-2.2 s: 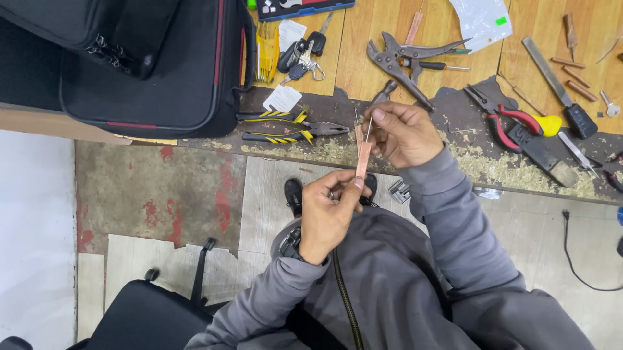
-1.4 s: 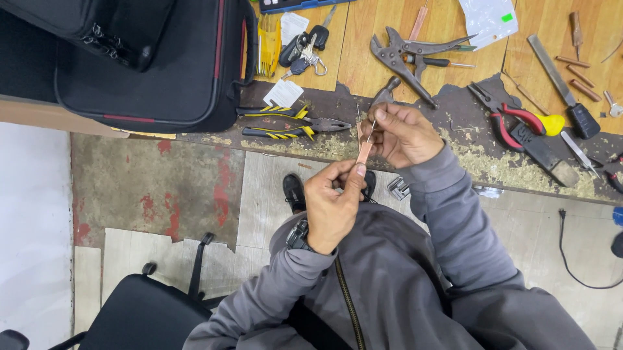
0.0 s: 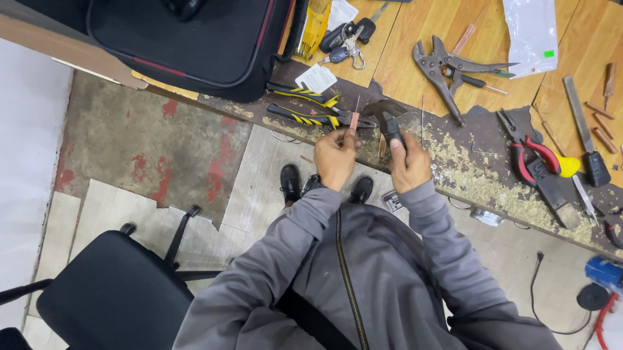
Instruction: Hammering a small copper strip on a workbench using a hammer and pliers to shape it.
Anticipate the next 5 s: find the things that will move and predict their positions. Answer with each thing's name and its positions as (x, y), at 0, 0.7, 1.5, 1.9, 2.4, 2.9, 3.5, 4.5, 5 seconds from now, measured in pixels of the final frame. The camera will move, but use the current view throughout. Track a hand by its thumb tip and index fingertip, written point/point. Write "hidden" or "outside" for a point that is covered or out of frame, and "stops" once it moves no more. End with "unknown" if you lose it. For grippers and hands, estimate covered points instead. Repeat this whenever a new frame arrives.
small copper strip with wire tip: (353, 122) (353, 124) (347, 125) (350, 123) (349, 123) (349, 125) (359, 127) (349, 101) (332, 82)
small claw hammer with black handle: (390, 126) (387, 128) (401, 135) (381, 125) (378, 124) (403, 123) (421, 123) (429, 129) (424, 124)
left hand: (353, 132)/(357, 135) (351, 134)/(356, 136) (347, 134)/(345, 132) (347, 135)/(344, 134) (345, 133)/(344, 134) (342, 135)/(340, 134) (358, 140)/(358, 138) (343, 74)/(350, 83) (338, 53)/(342, 69)
right hand: (395, 141)/(392, 138) (397, 141)/(394, 133) (404, 153)/(406, 138) (386, 143)/(389, 118) (385, 144)/(387, 119) (407, 143)/(413, 120) (419, 139)/(428, 118) (368, 129)/(354, 126) (433, 137)/(440, 127)

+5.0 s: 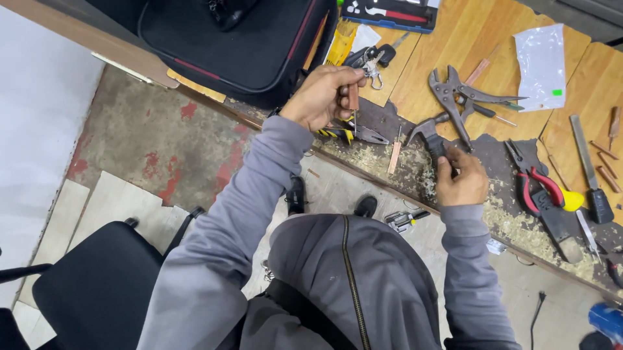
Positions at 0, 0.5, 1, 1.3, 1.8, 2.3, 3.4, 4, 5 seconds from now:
small copper strip with wire tip: (353, 97) (354, 98) (355, 100) (344, 97) (333, 99) (330, 108) (339, 90) (338, 92) (346, 93)
yellow and black pliers: (343, 130) (343, 130) (343, 130) (343, 130) (343, 130) (349, 139) (368, 181) stops
left hand: (362, 71)/(364, 86) (363, 73)/(365, 85) (363, 76)/(365, 87) (343, 69)/(352, 76) (322, 42)/(321, 60) (318, 38)/(308, 63) (328, 18)/(319, 41) (327, 19)/(318, 42) (333, 27)/(323, 48)
right hand: (442, 159)/(449, 150) (438, 160)/(446, 150) (436, 160)/(445, 149) (426, 151)/(452, 146) (349, 156)/(362, 136) (354, 144)/(351, 137) (372, 234)/(357, 201) (379, 229)/(356, 200) (376, 234)/(370, 208)

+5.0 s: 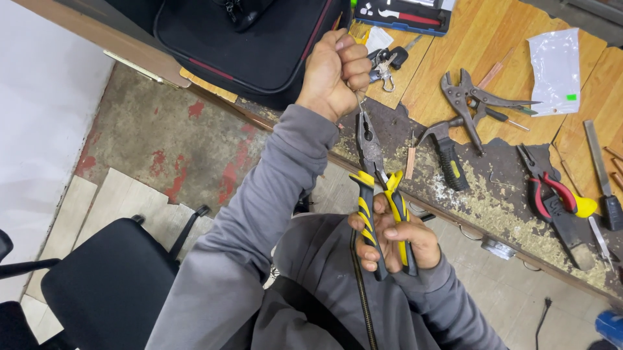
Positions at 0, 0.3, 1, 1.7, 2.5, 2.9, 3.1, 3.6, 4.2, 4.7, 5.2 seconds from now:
small copper strip with wire tip: (357, 95) (358, 96) (330, 70) (333, 72) (347, 93) (350, 95) (355, 96) (363, 94) (332, 68) (346, 62) (348, 115)
yellow and black pliers: (377, 180) (378, 181) (384, 188) (383, 187) (372, 178) (375, 178) (375, 182) (379, 185) (381, 187) (382, 157) (373, 133)
left hand: (347, 29)/(336, 50) (349, 33)/(336, 52) (323, 23)/(319, 41) (330, 23)/(322, 43) (338, 20)/(328, 42) (341, 19)/(331, 45) (350, 22)/(337, 49) (358, 17)/(347, 43) (332, 10)/(320, 36) (331, 28)/(331, 45) (341, 113)/(340, 104)
right hand: (387, 237)/(381, 210) (390, 238)/(384, 213) (390, 235)/(370, 206) (380, 221)/(371, 197) (384, 232)/(361, 204) (386, 231)/(374, 213) (388, 239)/(381, 215) (391, 239)/(385, 216) (381, 223)/(371, 200) (373, 187)/(387, 166) (373, 160)/(378, 137)

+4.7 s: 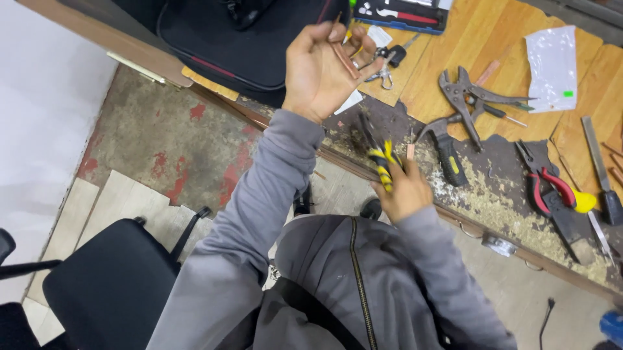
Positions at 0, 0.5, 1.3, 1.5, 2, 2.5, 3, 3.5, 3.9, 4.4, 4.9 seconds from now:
small copper strip with wire tip: (346, 60) (348, 114) (353, 121) (358, 116) (364, 117) (365, 117) (365, 119) (366, 117) (365, 119) stops
small claw hammer with black handle: (445, 148) (445, 148) (445, 148) (445, 148) (443, 140) (387, 120) (395, 110) (386, 116) (399, 117) (402, 128) (392, 129)
yellow and black pliers: (382, 156) (373, 132) (372, 135) stops
left hand: (330, 28)/(330, 44) (341, 112)/(340, 103) (348, 122)/(350, 117) (354, 118)/(354, 114) (362, 119)/(359, 118) (365, 118)/(356, 125) (364, 119)/(354, 127) (358, 118)/(353, 122) (356, 123)/(355, 124) stops
right hand: (373, 185)/(387, 164) (373, 159)/(378, 136) (359, 169)/(377, 146) (361, 170)/(381, 145) (436, 158)/(455, 139) (389, 132)/(392, 114) (396, 127)/(404, 106) (389, 128)/(397, 115) (400, 131)/(403, 116) (404, 141)/(410, 129) (393, 141)/(399, 130)

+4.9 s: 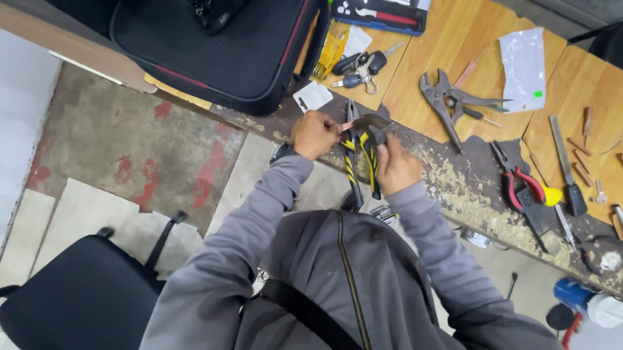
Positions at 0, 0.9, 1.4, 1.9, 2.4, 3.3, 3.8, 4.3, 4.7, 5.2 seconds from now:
small copper strip with wire tip: (346, 126) (351, 123) (351, 125) (352, 126) (353, 128) (364, 125) (375, 133) (377, 133) (372, 129) (362, 39)
small claw hammer with black handle: (378, 136) (377, 141) (391, 120) (378, 123) (374, 127) (442, 144) (447, 144) (450, 142) (444, 143) (444, 159)
left hand: (338, 130)/(336, 130) (339, 129)/(338, 132) (339, 129)/(338, 131) (338, 128)/(336, 130) (341, 133)/(340, 132) (355, 138)/(357, 138) (370, 148)/(368, 146) (373, 149)/(372, 146) (358, 135)/(360, 130) (339, 29)/(347, 11)
right hand: (379, 148)/(384, 136) (382, 151)/(387, 139) (395, 137)/(401, 115) (384, 138)/(386, 124) (378, 139)/(383, 126) (424, 156)/(431, 143) (427, 155)/(433, 142) (427, 155)/(433, 142) (413, 159)/(426, 142) (438, 142)/(471, 96)

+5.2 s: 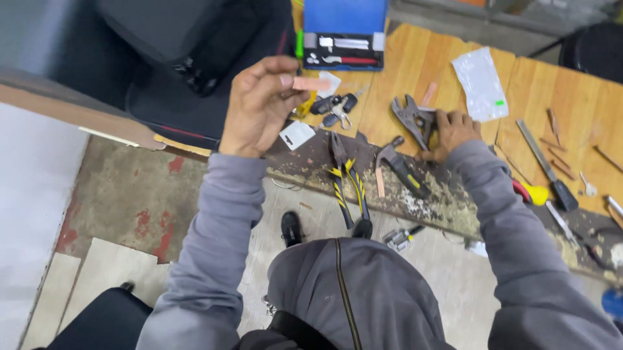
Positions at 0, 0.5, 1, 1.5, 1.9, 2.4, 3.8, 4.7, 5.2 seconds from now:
small copper strip with wire tip: (311, 85) (293, 72) (317, 110) (318, 111) (322, 111) (326, 117) (324, 125) (292, 106) (292, 107)
metal locking pliers: (421, 122) (426, 158) (360, 185) (355, 185) (357, 184) (354, 180) (345, 180) (441, 182) (439, 185)
left hand: (291, 81)/(296, 67) (267, 35)/(271, 7) (303, 39)/(318, 24) (303, 40)/(315, 27) (310, 47)/(321, 35) (310, 84)/(323, 74) (308, 68)/(305, 91) (280, 76)/(288, 69) (280, 76)/(289, 69)
right hand: (416, 158)/(438, 114) (440, 200)/(405, 170) (372, 233)/(337, 210) (369, 233)/(333, 215) (370, 230)/(334, 212) (358, 217)/(328, 202) (357, 226)/(322, 210) (431, 211)/(414, 201) (430, 215)/(414, 207)

